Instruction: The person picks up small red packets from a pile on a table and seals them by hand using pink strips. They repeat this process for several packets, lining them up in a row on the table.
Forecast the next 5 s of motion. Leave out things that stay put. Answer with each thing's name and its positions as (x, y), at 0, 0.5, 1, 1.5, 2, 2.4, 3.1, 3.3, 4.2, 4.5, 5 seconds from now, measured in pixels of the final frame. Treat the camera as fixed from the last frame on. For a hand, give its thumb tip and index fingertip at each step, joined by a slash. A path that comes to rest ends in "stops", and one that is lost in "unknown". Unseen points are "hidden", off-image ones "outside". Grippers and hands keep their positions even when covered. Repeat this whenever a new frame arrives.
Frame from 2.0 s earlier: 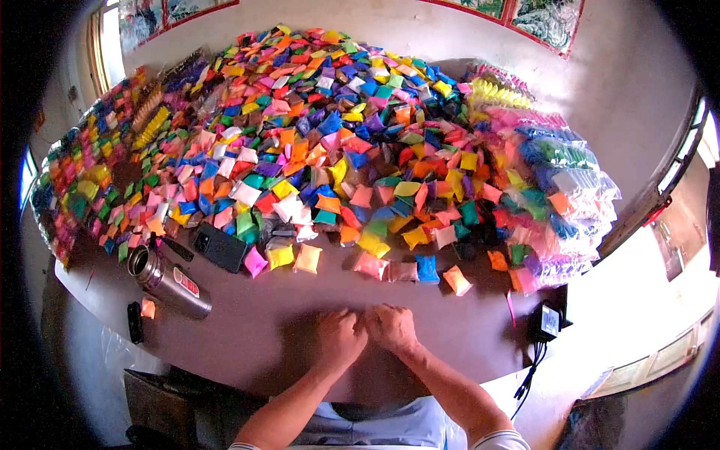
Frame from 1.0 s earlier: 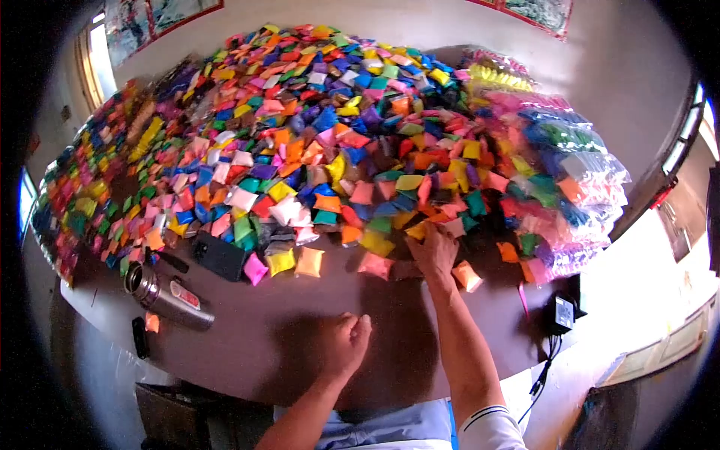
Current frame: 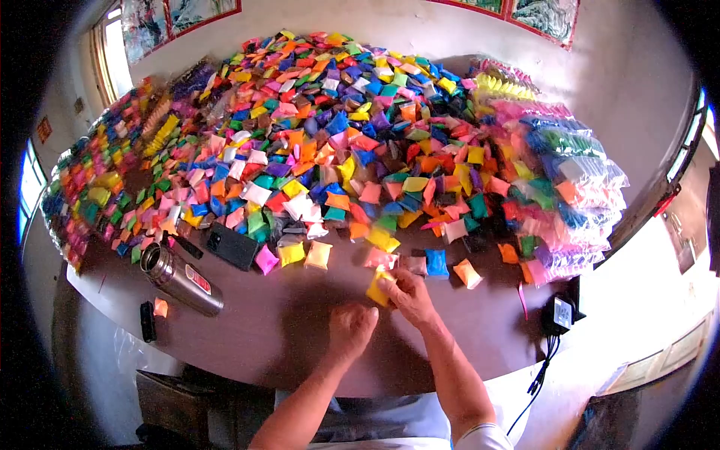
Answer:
red packet: (359, 213) (357, 212) (366, 269) (372, 292) (378, 295) (373, 293) (369, 296) (376, 305) stops
yellow packet: (380, 289) (411, 242) stops
blue packet: hidden hidden (364, 255) (357, 271) stops
left hand: (374, 311)/(367, 322) (375, 312)/(366, 319) (358, 306)/(361, 312) (363, 307)/(364, 314) (369, 307)/(370, 314) (364, 307)/(369, 312) (360, 304)/(366, 319) (364, 306)/(370, 321) (371, 310)/(377, 316) (365, 309)/(371, 317) (366, 306)/(380, 318)
right hand: (384, 281)/(381, 276) (362, 217)/(371, 210) (378, 275)/(372, 272) (376, 298)/(370, 284) (380, 294)/(373, 290) (370, 298)/(365, 296) (384, 287)/(370, 287) (383, 301)/(369, 292) (371, 299)/(371, 303) (374, 297)/(371, 303) (389, 300)/(375, 302)

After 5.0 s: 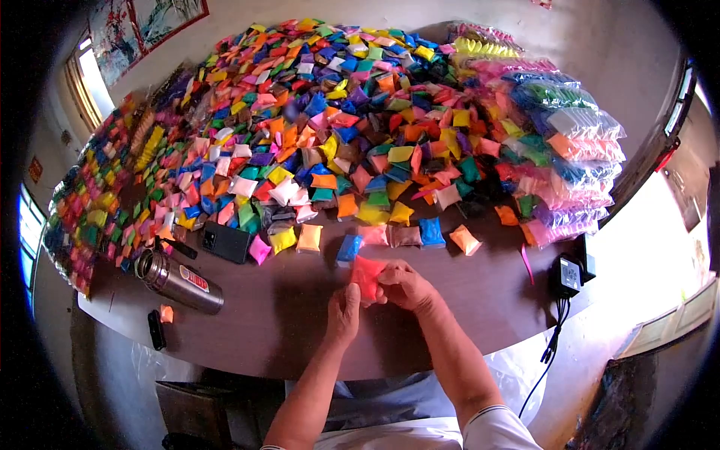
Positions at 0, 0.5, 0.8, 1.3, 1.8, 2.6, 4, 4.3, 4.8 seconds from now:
right hand: (378, 274)/(365, 278) (360, 283)/(364, 278) (360, 278)/(360, 279) (367, 268)/(364, 278) (368, 266)/(364, 280) (365, 269)/(361, 278) (362, 277)/(359, 282) stops

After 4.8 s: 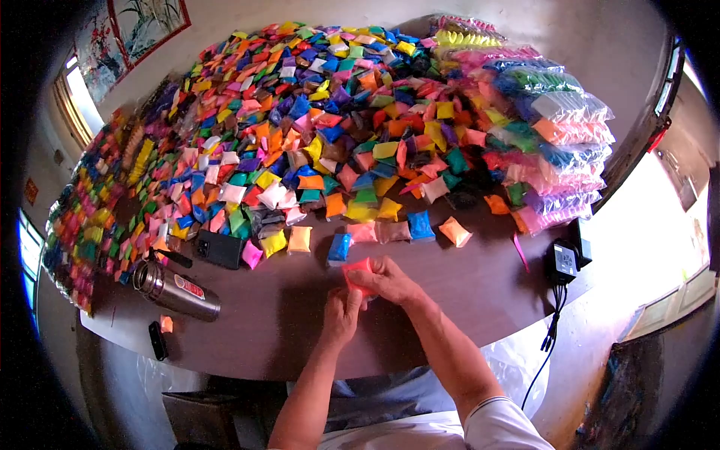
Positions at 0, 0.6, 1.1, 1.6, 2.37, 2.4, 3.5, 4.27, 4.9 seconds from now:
red packet: (359, 276) (355, 275) (351, 355) (355, 371) (367, 370) (368, 370) (369, 367) (363, 366) (360, 367)
pink strip: (520, 251) (520, 251) (520, 251) (472, 270) (388, 333) (385, 336) (375, 338) (335, 369) hidden
left hand: (357, 290)/(362, 304) (350, 288)/(357, 295) (343, 365)/(357, 379) (344, 377)/(365, 395) (360, 376)/(372, 398) (360, 376)/(372, 398) (364, 375)/(370, 394) (362, 375)/(374, 391) (358, 375)/(370, 392)
right hand: (353, 273)/(355, 288) (354, 273)/(356, 281) (523, 260)/(534, 255) (488, 277)/(489, 278) (418, 331)/(418, 328) (415, 334)/(416, 332) (404, 333)/(408, 333) (365, 359)/(376, 358) (374, 361)/(382, 361)

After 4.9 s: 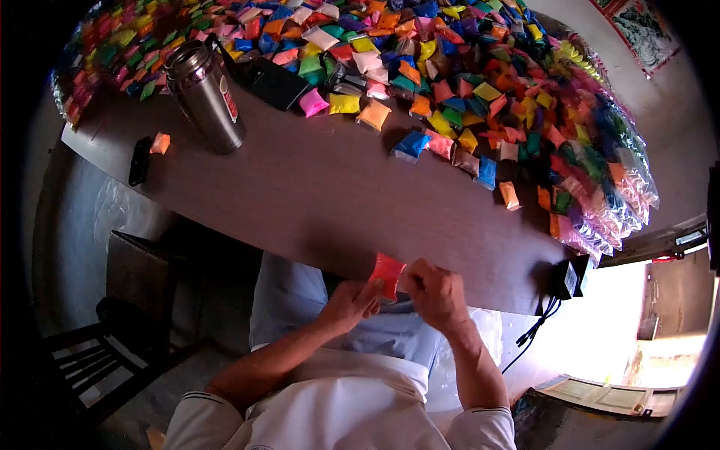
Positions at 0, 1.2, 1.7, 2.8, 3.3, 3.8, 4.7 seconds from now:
red packet: (387, 274) (390, 271) (390, 272) (385, 265) (386, 269) (386, 266) (309, 160)
left hand: (381, 282)/(377, 308) (379, 282)/(389, 299) (384, 282)/(386, 305) (386, 280)/(373, 307) (379, 280)/(369, 306) (380, 280)/(368, 304) (327, 248)/(319, 279)
right hand: (409, 274)/(416, 277) (408, 265)/(409, 262) (405, 278)/(410, 279) (398, 266)/(404, 269) (407, 268)/(414, 271) (420, 256)/(427, 255) (313, 160)/(323, 150)

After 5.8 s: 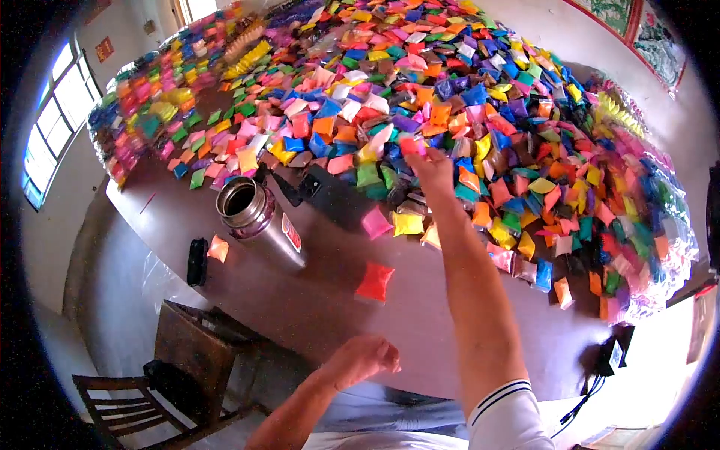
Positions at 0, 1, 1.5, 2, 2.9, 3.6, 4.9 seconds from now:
red packet: (411, 146) (434, 372) stops
left hand: (393, 344)/(384, 361) (415, 376)/(416, 381) (420, 383)/(415, 379) (417, 381)/(413, 376) (419, 382)/(416, 383) (425, 386)/(420, 384) (422, 386)/(425, 386)
right hand: (407, 154)/(413, 148) (445, 372)/(436, 361) (444, 373)/(435, 367) (440, 375)/(430, 373) (446, 371)/(436, 374) (444, 373)/(434, 377) (441, 384)/(436, 384)

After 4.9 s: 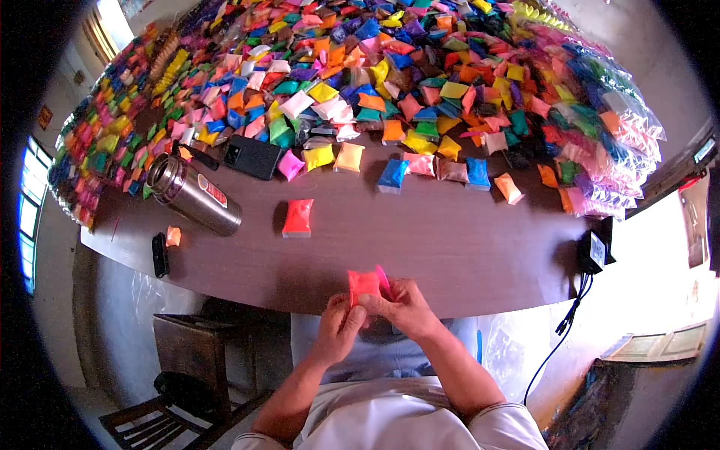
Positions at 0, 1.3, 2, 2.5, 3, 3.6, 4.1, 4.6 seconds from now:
left hand: (359, 306)/(368, 307) (361, 311)/(364, 322) (364, 313)/(365, 323) (365, 315)/(363, 328) (361, 311)/(365, 323) (356, 308)/(360, 322) (356, 308)/(359, 325) (354, 309)/(356, 327)

